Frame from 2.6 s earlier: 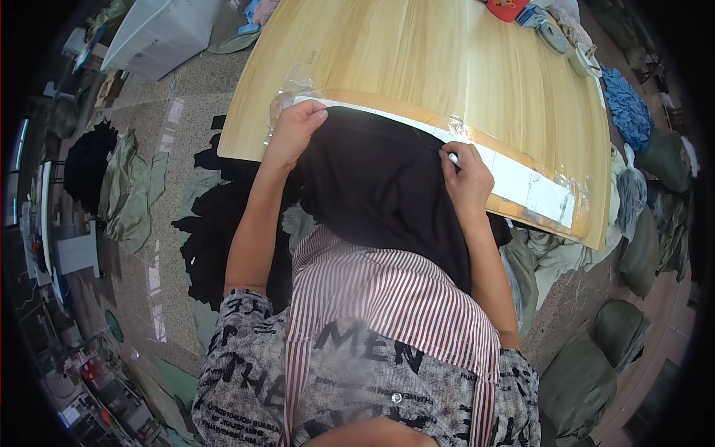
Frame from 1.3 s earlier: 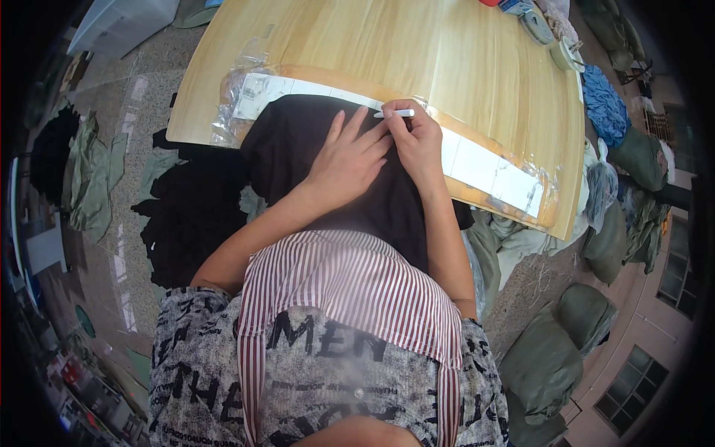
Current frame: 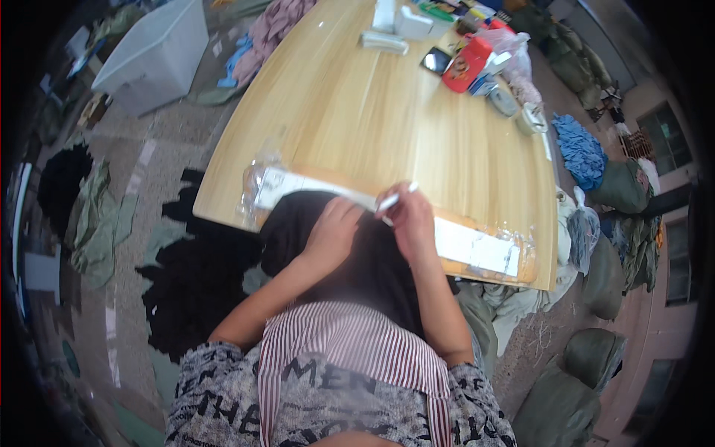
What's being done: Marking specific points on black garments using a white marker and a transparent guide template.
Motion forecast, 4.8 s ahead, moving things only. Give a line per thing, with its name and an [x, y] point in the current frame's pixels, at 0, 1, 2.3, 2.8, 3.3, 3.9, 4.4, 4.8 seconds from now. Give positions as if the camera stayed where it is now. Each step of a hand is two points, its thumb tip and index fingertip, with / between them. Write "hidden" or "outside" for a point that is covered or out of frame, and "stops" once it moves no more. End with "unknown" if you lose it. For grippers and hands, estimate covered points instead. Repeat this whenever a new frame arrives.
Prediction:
white marker pen: [395, 198] [410, 248] [395, 217] [390, 234] [391, 235] [378, 217] [384, 197] [338, 200]
black garment: [352, 251] [367, 278] [413, 157] [407, 167] [416, 167] [411, 166] stops
left hand: [354, 229]/[360, 214] [343, 255]/[352, 245] [290, 176]/[294, 172] [273, 192]/[281, 191] [365, 262]/[370, 223] [366, 266]/[372, 224] [370, 266]/[371, 226] [374, 264]/[377, 231]
right hand: [397, 185]/[380, 198] [394, 246]/[386, 252] [397, 219]/[386, 210] [394, 232]/[382, 223] [390, 233]/[383, 223] [367, 215]/[369, 213] [367, 194]/[368, 198] [330, 203]/[335, 198]

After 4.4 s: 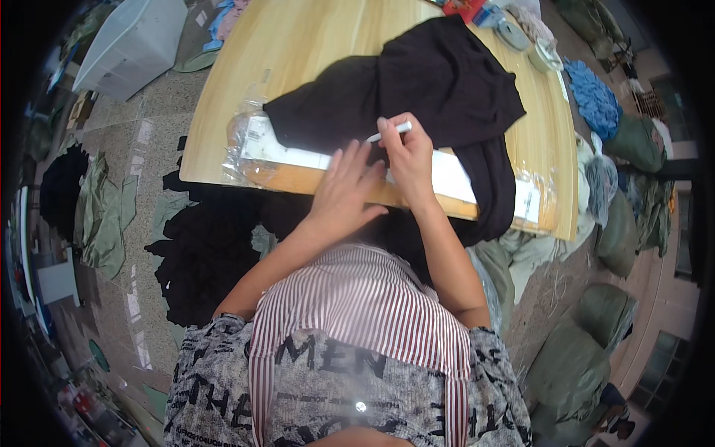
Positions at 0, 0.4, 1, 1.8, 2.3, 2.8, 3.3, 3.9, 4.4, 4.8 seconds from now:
white marker pen: [391, 132] [340, 139] [445, 121] [429, 160] [442, 183] [523, 172] [466, 158] [497, 172] [545, 267] [446, 276]
black garment: [419, 95] [416, 94] [351, 55] hidden hidden hidden hidden hidden hidden hidden
black garment: hidden hidden hidden hidden [290, 224] [428, 150] [432, 151] [464, 201] [409, 243] [303, 314]
left hand: [380, 209]/[379, 165] [385, 207]/[386, 170] [215, 5]/[223, 1] [267, 224]/[271, 230] [230, 245]/[231, 243] [379, 12]/[376, 15] [411, 158]/[409, 136] [421, 195]/[433, 173] [312, 218]/[287, 178] [93, 389]/[56, 341]
right hand: [372, 129]/[374, 134] [332, 142]/[337, 137] [443, 124]/[439, 127] [430, 155]/[419, 158] [446, 170]/[432, 173] [494, 170]/[488, 164] [452, 156]/[462, 156] [478, 171]/[471, 166] [501, 273]/[504, 259] [414, 320]/[432, 284]

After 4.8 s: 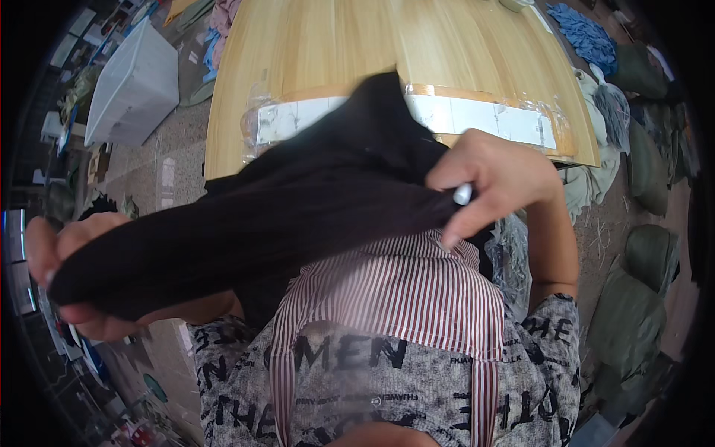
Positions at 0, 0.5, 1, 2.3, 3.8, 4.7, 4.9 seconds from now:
white marker pen: [463, 194] [456, 134] [433, 126] [390, 113] [404, 174] hidden hidden
black garment: [302, 207] [360, 170] [357, 163] [339, 165] [376, 172] [512, 59] [491, 61]
left hand: [97, 290]/[75, 238] [292, 149]/[294, 144] [297, 120]/[300, 121] [393, 152]/[396, 129] [368, 211]/[376, 205] outside unknown
right hand: [441, 247]/[452, 208] [422, 139]/[424, 135] [421, 124]/[424, 114] [382, 115]/[385, 113] [380, 180]/[392, 200] [551, 22]/[544, 6] unknown

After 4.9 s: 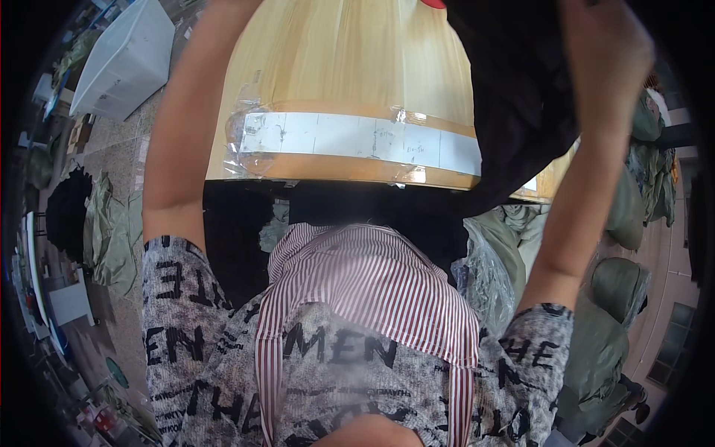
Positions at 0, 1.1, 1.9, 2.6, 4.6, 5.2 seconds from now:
white marker pen: hidden [399, 154] [381, 140] [334, 133] [441, 134] [398, 195]
black garment: [502, 111] [414, 103] [420, 101] [404, 98] hidden hidden

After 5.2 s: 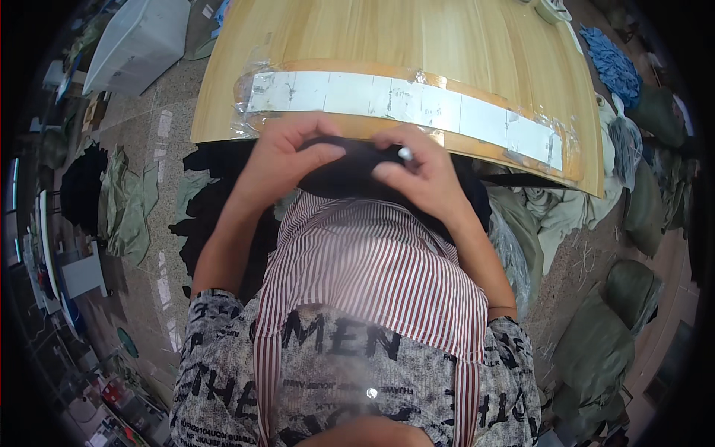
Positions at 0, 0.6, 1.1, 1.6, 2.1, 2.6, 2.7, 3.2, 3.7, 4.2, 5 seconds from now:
white marker pen: [406, 154] [505, 95] [492, 232] [432, 112] [422, 112] [407, 112] [407, 112] [392, 99] [387, 78] [339, 84] [410, 157]
navy-black garment: [352, 170] [430, 123] [332, 232] [354, 149] [347, 141] [350, 144] [350, 144] [343, 144] [338, 145] [326, 140] [376, 173]
left hand: [336, 148]/[335, 147] [398, 159]/[391, 145] [172, 243]/[194, 209] [288, 110]/[290, 110] [282, 104]/[284, 100] [379, 142]/[385, 120] [378, 142]/[385, 121] [382, 141]/[389, 119] [383, 140]/[390, 117] [386, 136]/[389, 112] [367, 177]/[378, 165]
right hand: [388, 156]/[386, 142] [480, 80]/[476, 77] [462, 267]/[461, 235] [412, 104]/[417, 107] [410, 103]/[417, 103] [399, 106]/[406, 104] [398, 107]/[406, 106] [401, 80]/[392, 94] [367, 82]/[374, 84] [332, 89]/[339, 86] [392, 151]/[381, 156]

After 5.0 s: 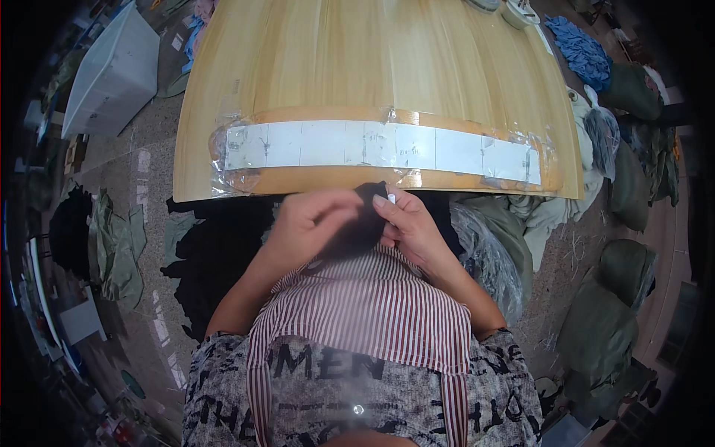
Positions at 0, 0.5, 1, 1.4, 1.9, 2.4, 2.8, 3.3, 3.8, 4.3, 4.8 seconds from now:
white marker pen: [391, 200] [432, 209] [400, 164] [378, 135] [354, 151] [421, 83] [393, 145] [391, 144] [389, 149] [368, 138] [362, 139]
navy-black garment: [360, 223] [369, 212] [464, 63] [413, 112] [422, 120] [437, 61] [397, 97] [397, 97] [398, 102] [400, 98] [393, 96]
left hand: [352, 225]/[361, 212] [326, 193]/[333, 188] unknown
right hand: [374, 198]/[363, 201] [409, 214]/[402, 199] unknown

